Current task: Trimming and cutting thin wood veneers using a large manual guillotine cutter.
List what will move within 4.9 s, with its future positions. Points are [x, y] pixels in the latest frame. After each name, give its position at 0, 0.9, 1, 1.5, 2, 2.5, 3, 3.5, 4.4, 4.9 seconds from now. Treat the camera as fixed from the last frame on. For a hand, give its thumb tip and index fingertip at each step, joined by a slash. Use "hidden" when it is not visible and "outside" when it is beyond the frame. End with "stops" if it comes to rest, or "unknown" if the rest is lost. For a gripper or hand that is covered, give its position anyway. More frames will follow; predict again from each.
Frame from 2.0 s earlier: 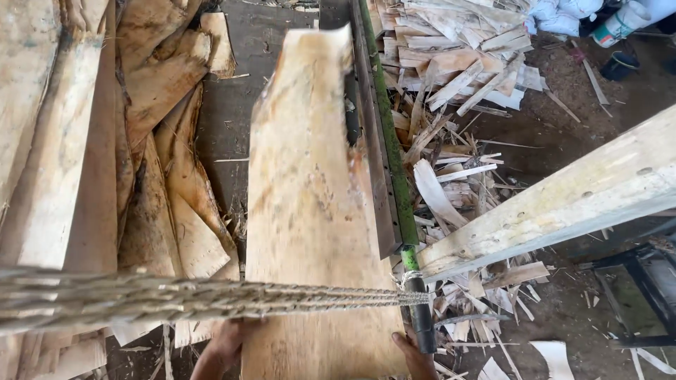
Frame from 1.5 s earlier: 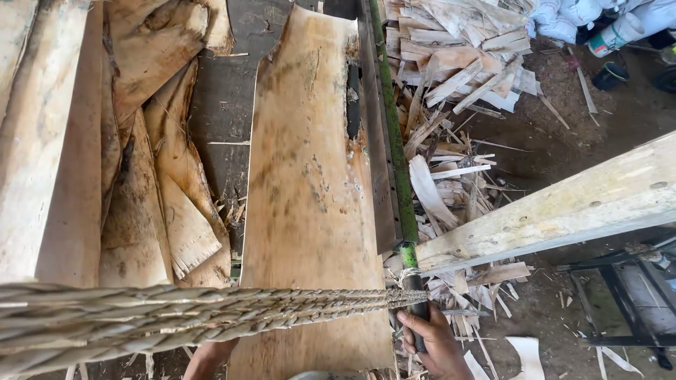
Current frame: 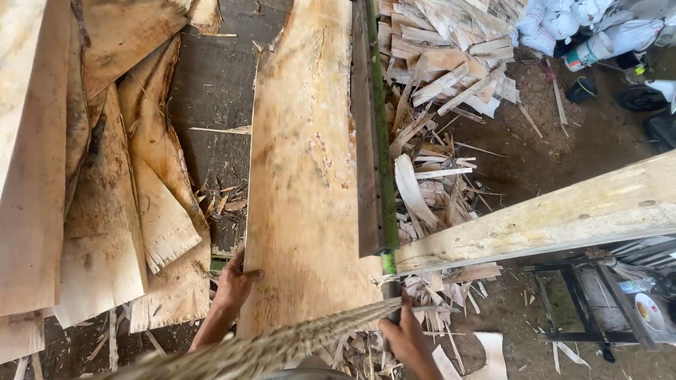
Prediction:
long veneer sheet with brown streaks: [306, 158] [311, 115] [313, 135] [317, 168] [312, 158] [318, 114] [318, 120] [299, 129] [279, 166] [322, 191]
green guillotine blade arm with black handle: [378, 148] [386, 133] [398, 127] [401, 148] [387, 154] [388, 140] [386, 139] [397, 137] [378, 200] [378, 200]
left hand: [260, 275]/[246, 246] [269, 210]/[263, 183] [263, 222]/[256, 201] [268, 284]/[254, 256] [275, 270]/[265, 245] [285, 202]/[278, 176] [284, 201]/[278, 178] [256, 225]/[253, 204] [244, 271]/[239, 254] [367, 318]/[362, 268]
right hand: [381, 320]/[398, 286] [397, 308]/[412, 275] [411, 305]/[425, 267] [408, 320]/[417, 285] [387, 320]/[411, 281] [385, 309]/[410, 274] [379, 309]/[396, 278] [386, 311]/[396, 293] [300, 328]/[304, 306] unknown

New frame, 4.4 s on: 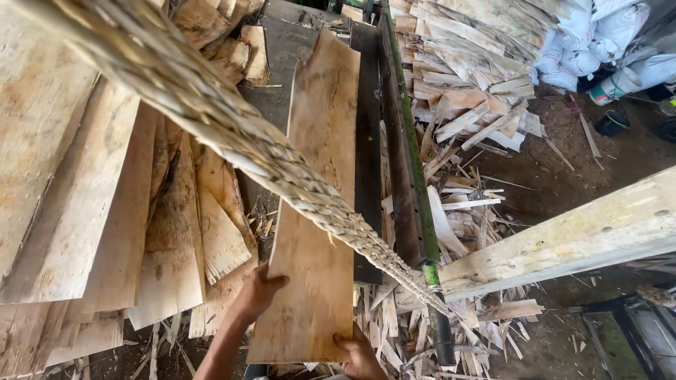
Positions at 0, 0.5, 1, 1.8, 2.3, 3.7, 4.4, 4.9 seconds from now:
long veneer sheet with brown streaks: [317, 185] [361, 200] [352, 217] [327, 194] [343, 173] [353, 136] [327, 165] [274, 222]
green guillotine blade arm with black handle: [412, 174] [412, 174] [412, 174] [412, 174] [440, 198] [409, 164] [406, 173] [352, 153]
left hand: [288, 276]/[283, 263] [403, 309]/[397, 267] [305, 320]/[302, 310] [291, 302]/[277, 278] [301, 287]/[288, 260] [324, 217]/[312, 194] [277, 279]/[275, 263] [222, 329]/[229, 305]

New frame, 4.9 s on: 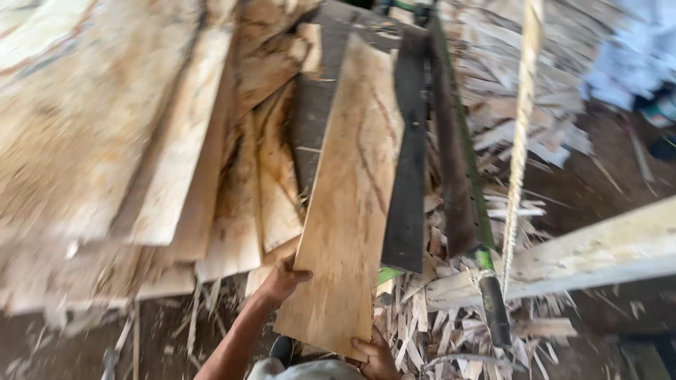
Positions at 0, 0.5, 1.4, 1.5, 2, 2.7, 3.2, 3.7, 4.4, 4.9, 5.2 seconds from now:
long veneer sheet with brown streaks: [349, 190] [253, 186] outside outside hidden hidden hidden hidden hidden hidden hidden
notched veneer sheet with reddish bark edge: [84, 106] [84, 106] [84, 106] [84, 106] [84, 106] [84, 106] [84, 106] [64, 98] [75, 96] [57, 89] [52, 57]
left hand: [309, 274]/[311, 257] [233, 351]/[227, 321] outside outside outside [138, 273]/[139, 245] outside outside outside outside outside
right hand: [360, 342]/[361, 323] [344, 358]/[341, 333] outside outside [19, 355]/[11, 340] [142, 349]/[143, 332] [72, 311]/[78, 290] [92, 252]/[100, 221] [97, 250]/[119, 218] [73, 231]/[92, 198] [12, 231]/[48, 186]

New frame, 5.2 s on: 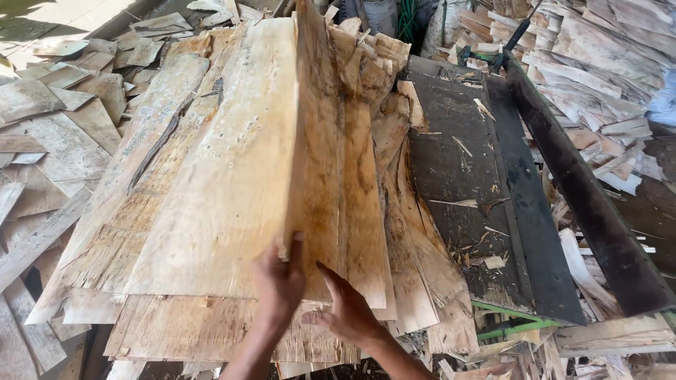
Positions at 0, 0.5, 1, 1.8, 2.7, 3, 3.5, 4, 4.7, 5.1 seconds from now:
notched veneer sheet with reddish bark edge: [306, 148] [404, 195] [378, 190] [375, 186] [372, 191] [371, 189] [373, 182] [362, 173] [368, 168] [414, 187]
left hand: [299, 239]/[303, 235] [403, 280]/[394, 239] [327, 242]/[315, 218] [324, 242]/[313, 218] [323, 242]/[312, 218] [323, 241]/[313, 217] [323, 240]/[312, 215] [325, 160]/[323, 144] [329, 146]/[321, 133] [331, 144]/[323, 130]
right hand: [306, 315]/[319, 268] [379, 300]/[376, 296] [372, 300]/[371, 297] [380, 297]/[379, 294] [372, 300]/[372, 299] [365, 300]/[363, 299] [374, 316]/[373, 326] [394, 183]/[397, 180] [393, 166]/[390, 169] [439, 194]/[437, 195]

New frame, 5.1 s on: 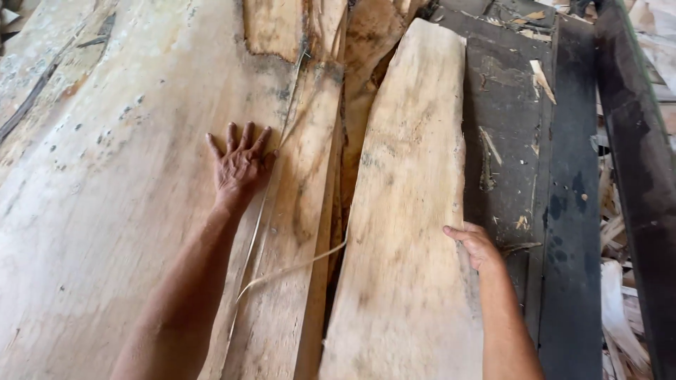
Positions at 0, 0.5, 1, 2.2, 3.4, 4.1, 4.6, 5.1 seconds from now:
notched veneer sheet with reddish bark edge: [407, 216] [412, 253] [416, 312] [411, 334] [666, 371] [622, 327] [642, 253] [618, 253]
green guillotine blade arm with black handle: [644, 190] [644, 190] [644, 190] [644, 190] [644, 190] [644, 190] outside outside
left hand: [275, 152]/[266, 126] [303, 297]/[304, 272] [244, 294]/[238, 260] outside outside outside outside outside
right hand: [443, 227]/[441, 225] [425, 286]/[447, 267] [285, 328]/[292, 299] outside outside outside outside outside

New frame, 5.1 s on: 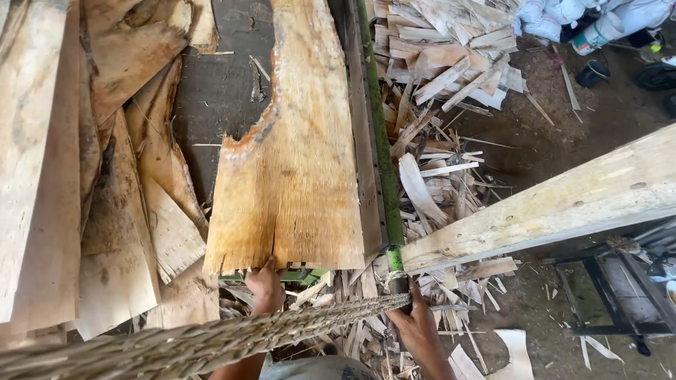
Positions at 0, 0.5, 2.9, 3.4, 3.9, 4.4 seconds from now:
notched veneer sheet with reddish bark edge: [303, 137] [313, 118] [296, 182] [285, 170] [285, 176] [308, 190]
green guillotine blade arm with black handle: [378, 148] [382, 143] [382, 168] stops
left hand: [271, 256]/[270, 259] [280, 222]/[274, 221] [258, 330]/[268, 333] [239, 290]/[251, 294] [213, 262]/[227, 265] [249, 302]/[248, 288]
right hand: [389, 305]/[404, 277] [393, 305]/[410, 274] [310, 311]/[310, 276] [225, 307]/[236, 280] [338, 328]/[352, 317] [388, 360]/[393, 354]

